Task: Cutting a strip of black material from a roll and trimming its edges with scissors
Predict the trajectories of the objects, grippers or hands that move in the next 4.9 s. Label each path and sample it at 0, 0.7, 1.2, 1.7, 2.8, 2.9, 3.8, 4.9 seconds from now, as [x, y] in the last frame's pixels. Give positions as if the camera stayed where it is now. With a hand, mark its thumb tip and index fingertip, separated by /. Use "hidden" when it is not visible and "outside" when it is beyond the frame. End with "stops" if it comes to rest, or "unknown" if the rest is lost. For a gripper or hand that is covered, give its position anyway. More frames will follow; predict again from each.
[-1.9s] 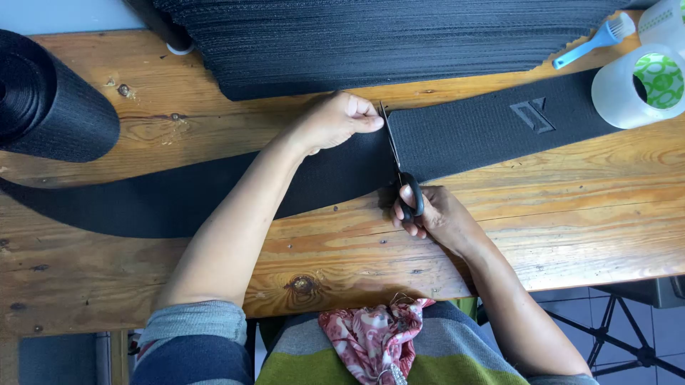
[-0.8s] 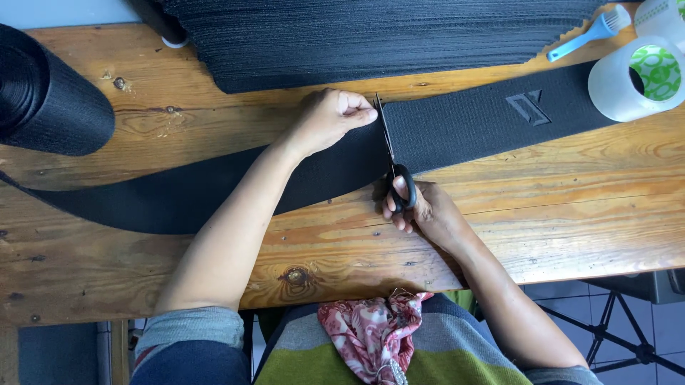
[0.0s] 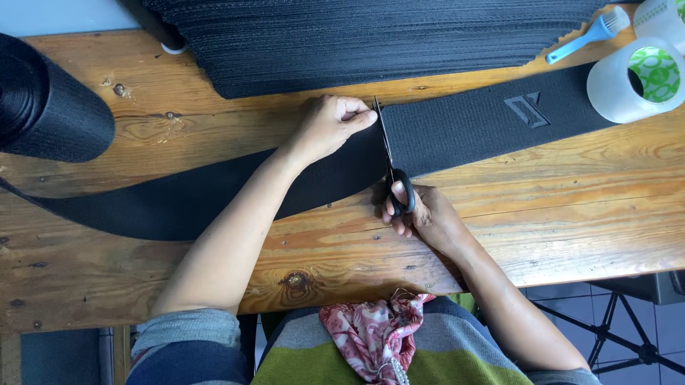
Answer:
roll of black material: [46, 101] [48, 101] [51, 101] [54, 102] [57, 102] [57, 102] [60, 103] [52, 100]

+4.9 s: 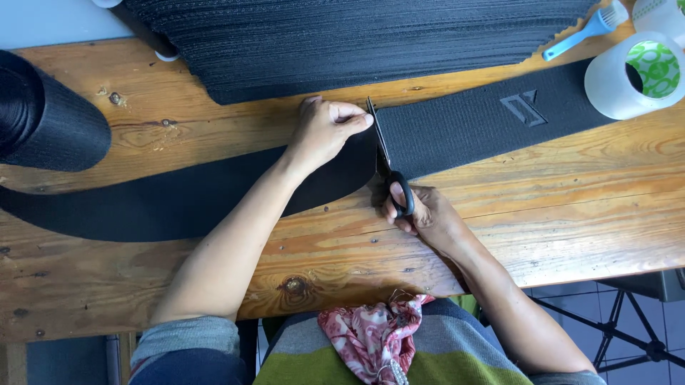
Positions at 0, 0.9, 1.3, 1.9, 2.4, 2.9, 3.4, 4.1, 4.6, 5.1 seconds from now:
black-handled scissors: [390, 171] [389, 171] [394, 171] [438, 153] [467, 112] [445, 125] [446, 122] [441, 129] stops
roll of black material: [45, 113] [38, 113] [43, 110] [46, 102] [45, 98] [38, 101] [21, 117] [24, 105] [16, 107] [24, 86]
left hand: [372, 118]/[372, 122] [375, 119]/[373, 124] [380, 119]/[378, 127] [352, 117]/[356, 114] [371, 121]/[366, 121] [373, 125]/[366, 122] [323, 163]/[319, 146] [228, 218]/[190, 157] [195, 168]/[165, 167] [129, 86]/[81, 34]
right hand: [393, 185]/[392, 218] [391, 181]/[390, 219] [388, 184]/[390, 214] [433, 175]/[422, 204] [447, 145]/[450, 145] [435, 152]/[442, 152] [436, 150]/[441, 149] [437, 157]/[444, 151] [433, 153]/[441, 146] [442, 153]/[441, 151]

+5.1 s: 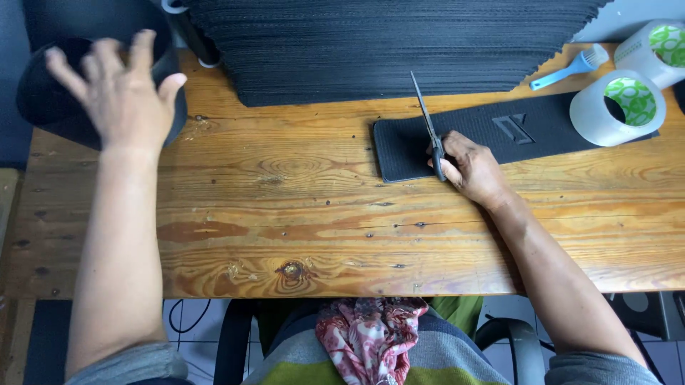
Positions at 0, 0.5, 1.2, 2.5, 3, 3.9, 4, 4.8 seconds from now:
black-handled scissors: [435, 139] [432, 140] [435, 140] [440, 121] [430, 130] [445, 126] [450, 119] [418, 109]
roll of black material: [96, 75] [108, 83] [115, 88] stops
black strip with logo: [505, 130] [505, 130] [505, 132] [433, 138] [428, 146] [430, 147] [425, 149] [414, 157]
left hand: [178, 81]/[150, 37] [145, 81]/[97, 24] [387, 143]/[375, 137] [312, 145]/[301, 148] [302, 138]/[296, 139] [310, 140]/[302, 139] [310, 142]/[304, 142] [292, 156]/[286, 149]
right hand: [435, 160]/[435, 161] [434, 162]/[440, 160] [427, 163]/[435, 159] [432, 148]/[440, 144] [430, 154]/[437, 147] [447, 150]/[457, 134] [459, 140]/[468, 122] [458, 117]/[465, 92]

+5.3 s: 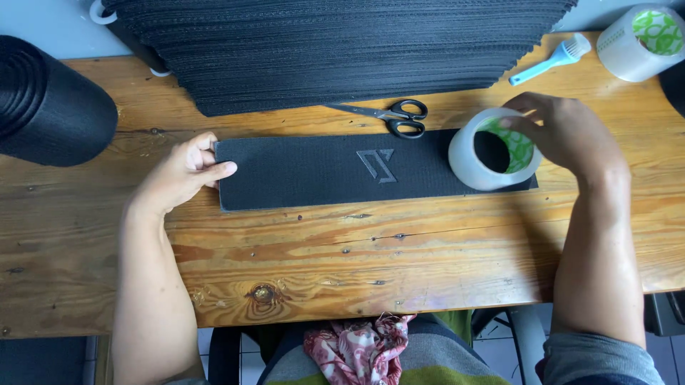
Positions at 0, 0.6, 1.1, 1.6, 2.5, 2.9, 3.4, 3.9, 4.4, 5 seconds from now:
black-handled scissors: [385, 114] [385, 114] [415, 127] [420, 129] [536, 147] [598, 157] stops
black strip with logo: [370, 167] [368, 165] [368, 185] [339, 165] [339, 154] [358, 125] [374, 112] stops
clear tape roll with green core: [495, 150] [604, 104] stops
left hand: [233, 168]/[230, 156] [232, 166]/[225, 155] [229, 166]/[224, 157] [190, 147]/[161, 147] [188, 137]/[164, 139] [197, 123]/[184, 112] [208, 116]/[186, 122] [210, 121]/[188, 128] [211, 125]/[185, 129] [199, 121]/[188, 126]
right hand: [503, 122]/[506, 115] [460, 128]/[457, 117] [451, 158]/[450, 136] [469, 126]/[452, 117] [502, 141]/[508, 124] [528, 118]/[542, 117] [542, 104]/[553, 97] [539, 104]/[558, 99] [538, 102]/[558, 95] [539, 98]/[555, 95]

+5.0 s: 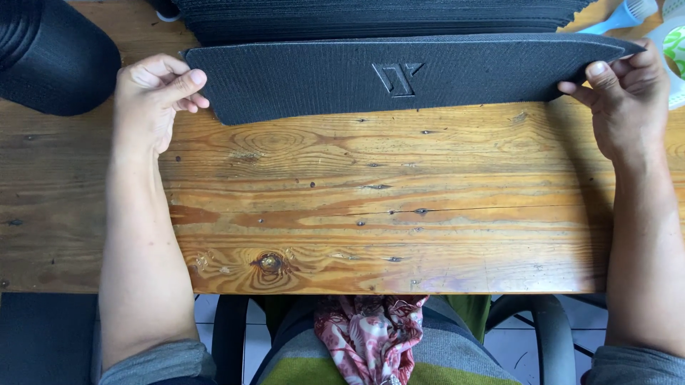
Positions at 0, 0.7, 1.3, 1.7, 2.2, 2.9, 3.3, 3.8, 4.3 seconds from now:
black strip with logo: [397, 76] [385, 73] [368, 71] [374, 72] [376, 66] [378, 67] [380, 64] [414, 62] [413, 62]
left hand: [204, 73]/[193, 78] [194, 63]/[178, 74] [176, 59]/[168, 73] [180, 62]/[173, 75] [181, 58]/[175, 72] [185, 52]/[181, 69] [182, 50]/[185, 53] [217, 62]/[217, 70] [219, 64]/[216, 67]
right hand: [590, 64]/[611, 60] [583, 67]/[605, 73] [566, 70]/[582, 77] [579, 61]/[583, 77] [573, 64]/[577, 73] [569, 67]/[576, 82] [581, 70]/[584, 88] [613, 52]/[621, 66] [611, 54]/[618, 69]

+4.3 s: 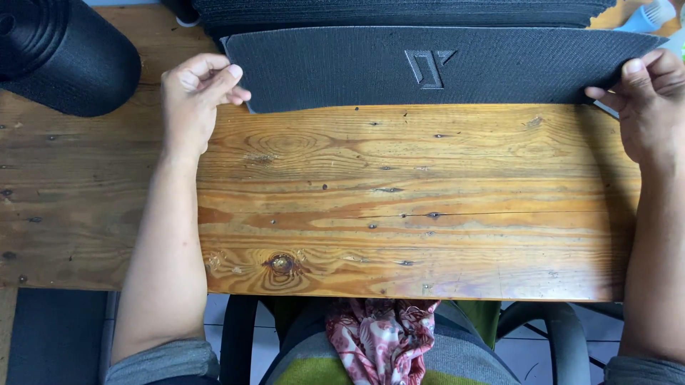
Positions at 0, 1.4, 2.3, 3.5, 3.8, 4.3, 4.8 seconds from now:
black strip with logo: [429, 67] [377, 95] [389, 97] [409, 73] stops
left hand: [239, 68]/[236, 71] [206, 77]/[205, 87] [219, 83]/[209, 89] [226, 63]/[212, 76] stops
right hand: [631, 60]/[637, 75] [566, 98]/[566, 107] [574, 94]/[579, 107] [603, 73]/[611, 77] [599, 74]/[609, 87] [599, 73]/[609, 82] [601, 73]/[611, 82]

